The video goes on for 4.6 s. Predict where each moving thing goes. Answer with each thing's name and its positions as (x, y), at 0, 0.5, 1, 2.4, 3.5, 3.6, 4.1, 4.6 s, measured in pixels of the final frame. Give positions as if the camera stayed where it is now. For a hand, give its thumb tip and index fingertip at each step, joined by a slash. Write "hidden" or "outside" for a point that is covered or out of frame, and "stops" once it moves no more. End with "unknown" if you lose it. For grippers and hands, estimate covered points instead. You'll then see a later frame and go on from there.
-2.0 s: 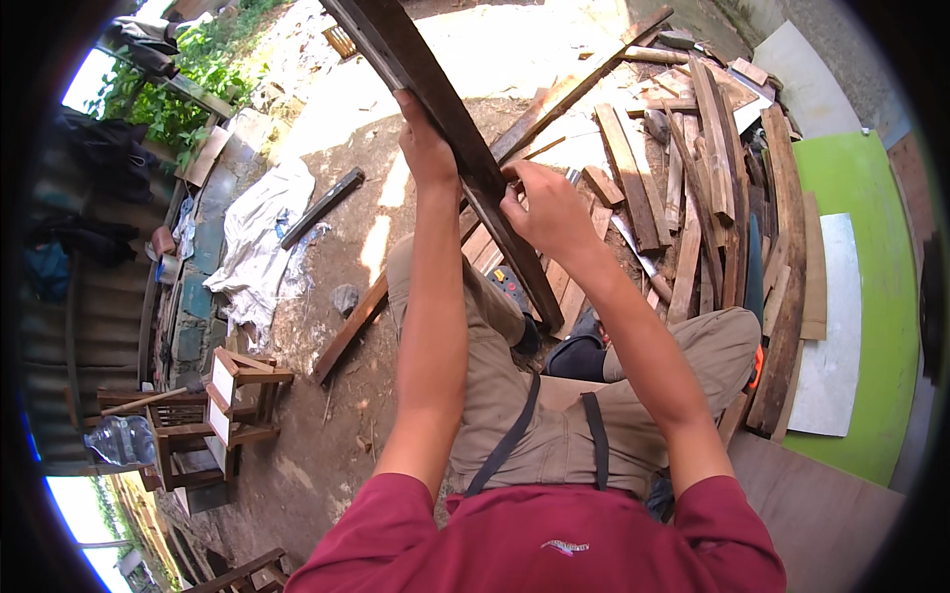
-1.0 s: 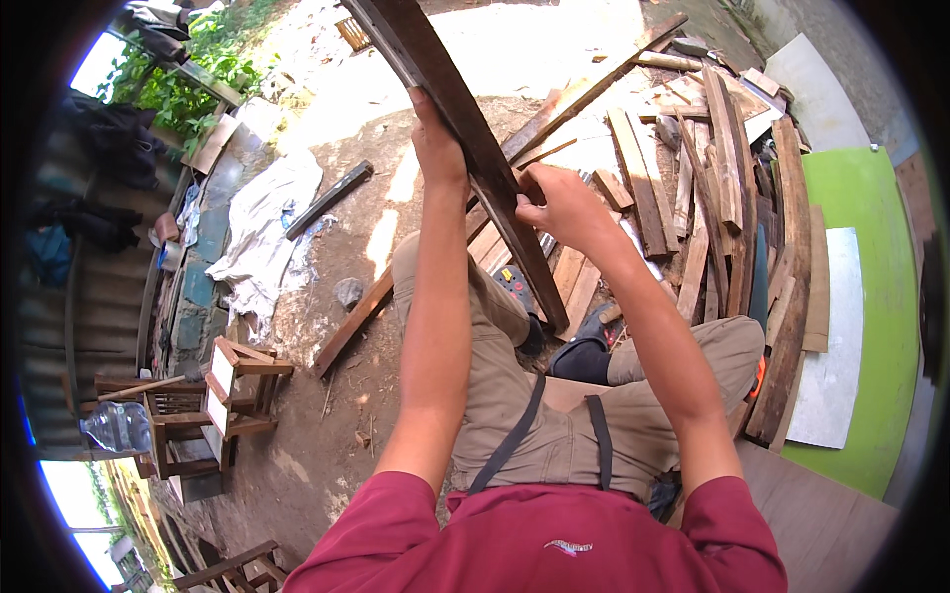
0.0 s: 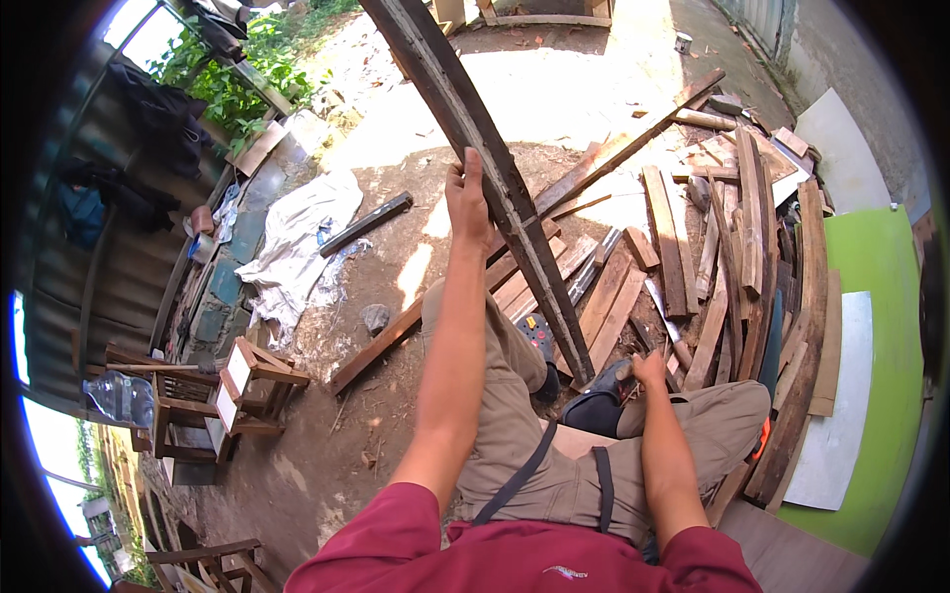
long dark wooden plank: (491, 163) (480, 168) (486, 164) (537, 161) (561, 153) (557, 157) (546, 159) (562, 146)
claw hammer with wooden handle: (638, 371) (631, 377) (645, 260) (605, 239) (655, 245) (664, 239) (629, 287) (661, 206)
left hand: (459, 153)/(490, 153) (446, 165)/(498, 162) (450, 159)/(499, 157) (480, 140)/(553, 137) (514, 136)/(579, 134) (507, 134)/(575, 131) (462, 88)/(564, 95) (486, 87)/(573, 86)
right hand: (636, 354)/(646, 360) (628, 353)/(623, 357) (659, 304)/(657, 257) (644, 91)/(641, 155) (755, 196)/(737, 228) (784, 202)/(762, 229) (669, 246)/(667, 271) (768, 104)/(765, 170)

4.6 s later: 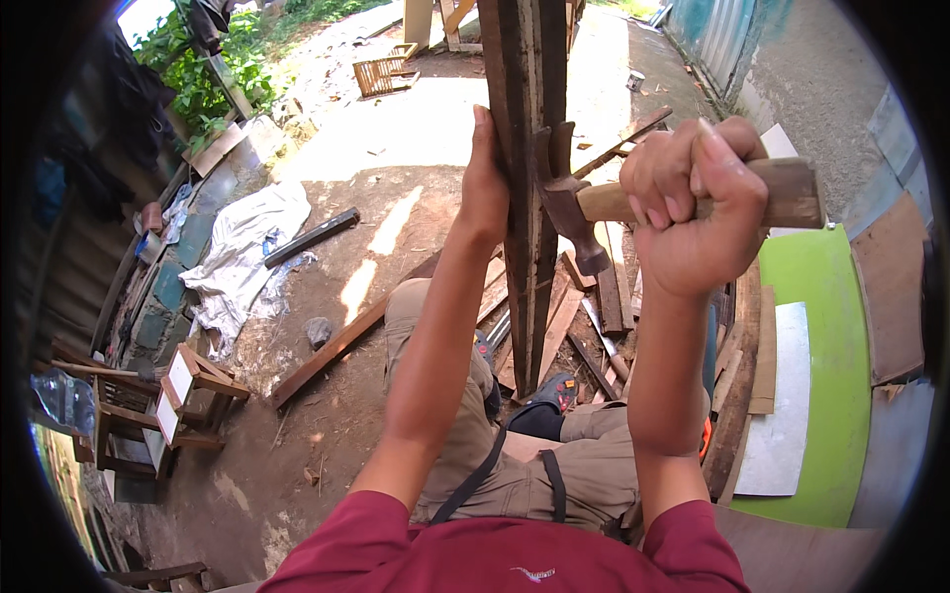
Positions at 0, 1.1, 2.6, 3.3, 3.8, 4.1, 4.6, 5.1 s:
long dark wooden plank: (530, 163) (556, 167) (470, 149) (507, 178) (506, 177) (492, 172) (480, 177) (449, 183)
claw hammer with wooden handle: (623, 202) (615, 274) (572, 374) (578, 399) (612, 324) (646, 292) (695, 391) (667, 349)
left hand: (476, 105)/(545, 113) (496, 103)/(568, 124) (426, 111)/(499, 121) (468, 90)/(513, 108) (467, 87)/(502, 101) (437, 90)/(500, 108) (422, 99)/(495, 118) (386, 117)/(455, 126)
right hand: (706, 133)/(701, 177) (648, 210)/(644, 232) (567, 363)/(575, 371) (568, 389)/(568, 391) (601, 342)/(593, 343) (630, 313)/(609, 332) (619, 328)/(608, 345) (552, 296)/(552, 325)

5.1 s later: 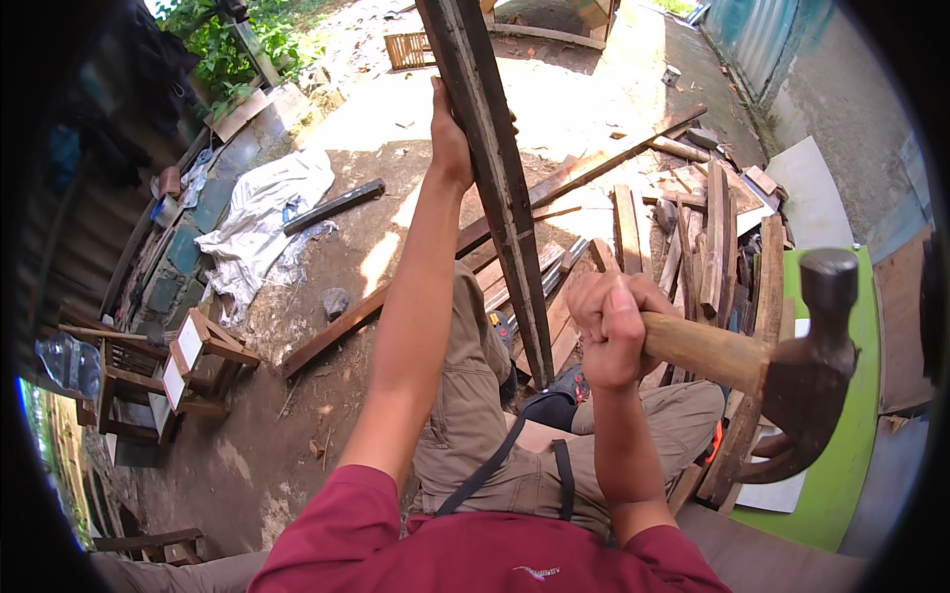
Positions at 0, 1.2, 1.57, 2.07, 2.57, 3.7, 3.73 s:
long dark wooden plank: (494, 156) (511, 147) (487, 159) (488, 154) (532, 155) (474, 153) (474, 154)
claw hammer with wooden handle: (712, 353) (541, 227) (596, 286) (625, 357) (614, 358) (601, 366) (601, 367)
left hand: (433, 81)/(505, 97) (460, 72)/(520, 90) (428, 78)/(488, 90) (455, 69)/(491, 75) (522, 52)/(502, 65) (422, 83)/(471, 93) (411, 86)/(471, 94)
right hand: (603, 284)/(598, 314) (522, 263)/(527, 286) (579, 313)/(582, 332) (612, 374)/(612, 384) (602, 376)/(603, 385) (590, 379)/(598, 393) (591, 379)/(599, 393)

